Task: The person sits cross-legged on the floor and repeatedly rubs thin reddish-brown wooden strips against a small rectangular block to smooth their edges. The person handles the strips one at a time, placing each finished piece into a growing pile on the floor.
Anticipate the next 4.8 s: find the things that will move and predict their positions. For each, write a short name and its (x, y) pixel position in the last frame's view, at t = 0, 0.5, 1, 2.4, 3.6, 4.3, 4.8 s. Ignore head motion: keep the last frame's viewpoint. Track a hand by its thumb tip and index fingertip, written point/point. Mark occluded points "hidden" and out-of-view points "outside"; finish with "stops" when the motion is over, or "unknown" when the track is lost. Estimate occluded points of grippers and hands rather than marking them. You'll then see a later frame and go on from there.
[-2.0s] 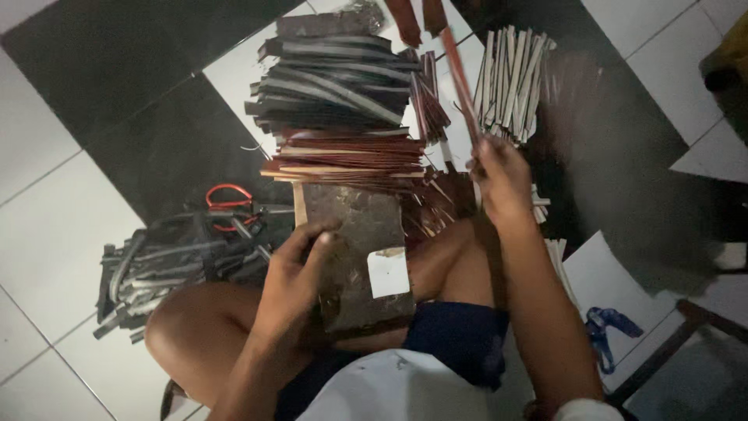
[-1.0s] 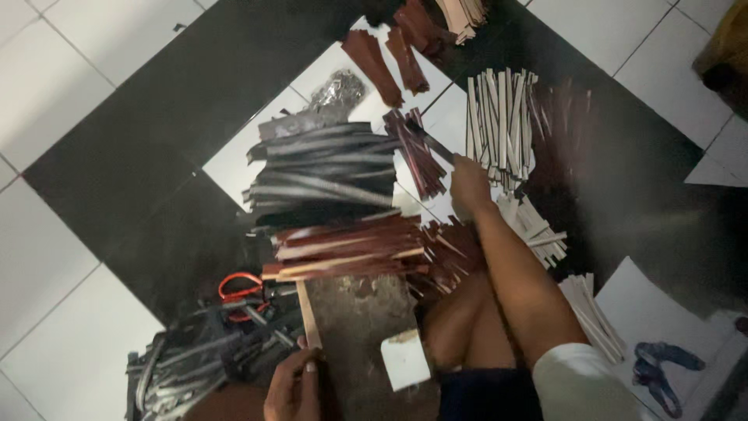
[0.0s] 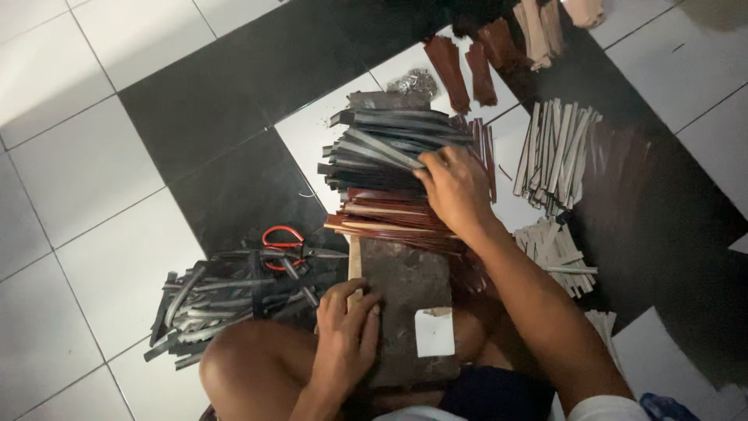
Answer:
dark grey strip: (395, 153) (391, 303) (414, 323) (411, 324) (388, 309) (391, 310) hidden
reddish-brown strip: hidden hidden hidden (460, 184) (389, 307) (392, 308) (395, 310)
left hand: (373, 311)/(374, 294) (350, 298)/(328, 272) (372, 301)/(364, 283) (368, 309)/(364, 287) (366, 298)/(358, 287) (369, 291)/(359, 281) (368, 311)/(381, 298)
right hand: (416, 168)/(421, 155) (423, 322)/(426, 308) (392, 206)/(391, 195) (460, 201)/(459, 196) (410, 312)/(408, 311) (412, 315)/(419, 309) (410, 318)/(425, 316)

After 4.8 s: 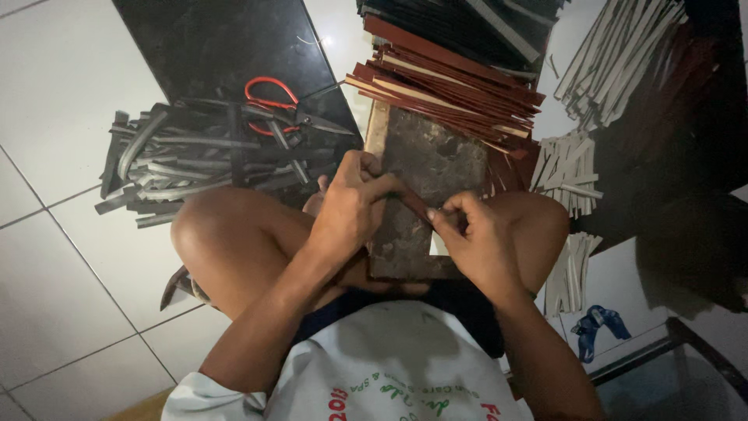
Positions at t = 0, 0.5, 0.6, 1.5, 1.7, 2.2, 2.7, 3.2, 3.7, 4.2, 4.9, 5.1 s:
reddish-brown strip: (415, 203) (417, 206) (417, 202) (421, 201) (422, 202) (424, 202) (419, 200) (418, 199) (418, 200) (418, 199) (426, 206) (430, 217)
left hand: (383, 200)/(404, 187) (390, 228)/(406, 193) (385, 221)/(403, 188) (389, 227)/(412, 190) (390, 226)/(415, 192) (413, 233)/(432, 203) (413, 231)/(431, 197) (426, 243)/(448, 212) (431, 247)/(452, 216) (437, 257)/(453, 217) (434, 258)/(442, 234) (458, 272)/(459, 260)
right hand: (430, 214)/(445, 215) (430, 213)/(446, 205) (426, 205)/(442, 197) (449, 218)/(463, 213) (451, 217)/(463, 213) (459, 224)/(470, 218) (459, 223)/(461, 216) (470, 232)/(471, 224) (477, 232)/(478, 225) (461, 254)/(464, 231) (468, 241)/(476, 230) (483, 263)/(477, 258)

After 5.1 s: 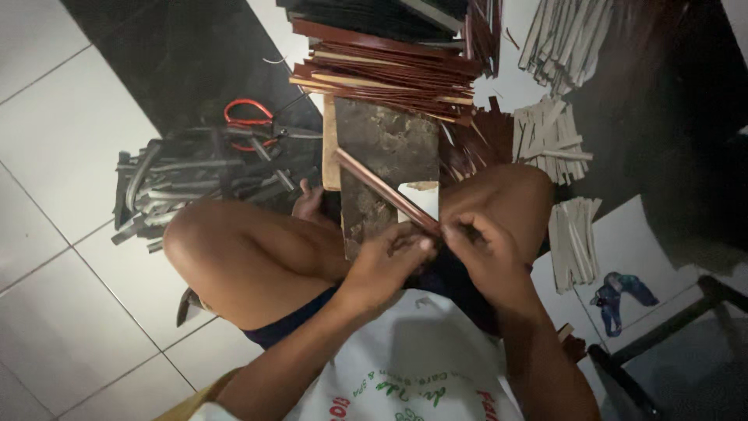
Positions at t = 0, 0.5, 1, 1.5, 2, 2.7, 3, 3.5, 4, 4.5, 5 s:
reddish-brown strip: (392, 195) (409, 211) (465, 192) hidden hidden hidden hidden hidden hidden hidden hidden
dark grey strip: hidden hidden hidden hidden outside (381, 169) (389, 181) (395, 183) (396, 184) (401, 183) (365, 182)
reddish-brown strip: hidden hidden hidden hidden hidden hidden hidden (342, 35) (311, 27) (365, 45) (366, 178)
left hand: (425, 243)/(427, 233) (401, 205)/(394, 211) (407, 172)/(399, 135) (343, 190)/(350, 176) (346, 191)/(350, 184) (323, 158)/(317, 139) (342, 171)/(335, 152) (341, 175)/(332, 160) (347, 176)/(339, 162) (348, 180)/(340, 166) (341, 180)/(338, 165)
right hand: (448, 231)/(446, 228) (451, 271)/(448, 274) (494, 237)/(492, 232) (518, 58)/(526, 61) (411, 5)/outside (405, 172)/(408, 160) (385, 76)/(389, 53) (364, 41)/(364, 28) (311, 35)/(305, 3) (361, 45)/(359, 33) (369, 177)/(379, 160)

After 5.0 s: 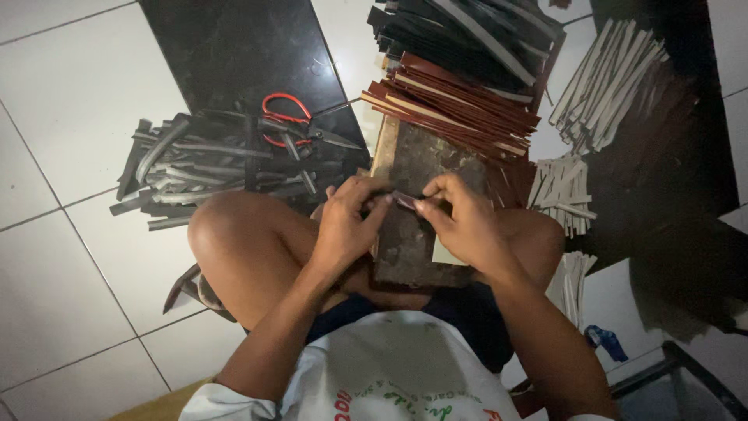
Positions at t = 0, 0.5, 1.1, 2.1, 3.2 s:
reddish-brown strip: (413, 203) (409, 200) (415, 205) (426, 206) (429, 205)
left hand: (388, 200)/(388, 186) (388, 194)/(385, 181) (395, 193)/(386, 180) (394, 233)/(410, 198) (396, 225)/(417, 194)
right hand: (417, 203)/(428, 188) (414, 198)/(432, 185) (424, 208)/(432, 200) (437, 211)/(446, 208) (455, 219)/(463, 220)

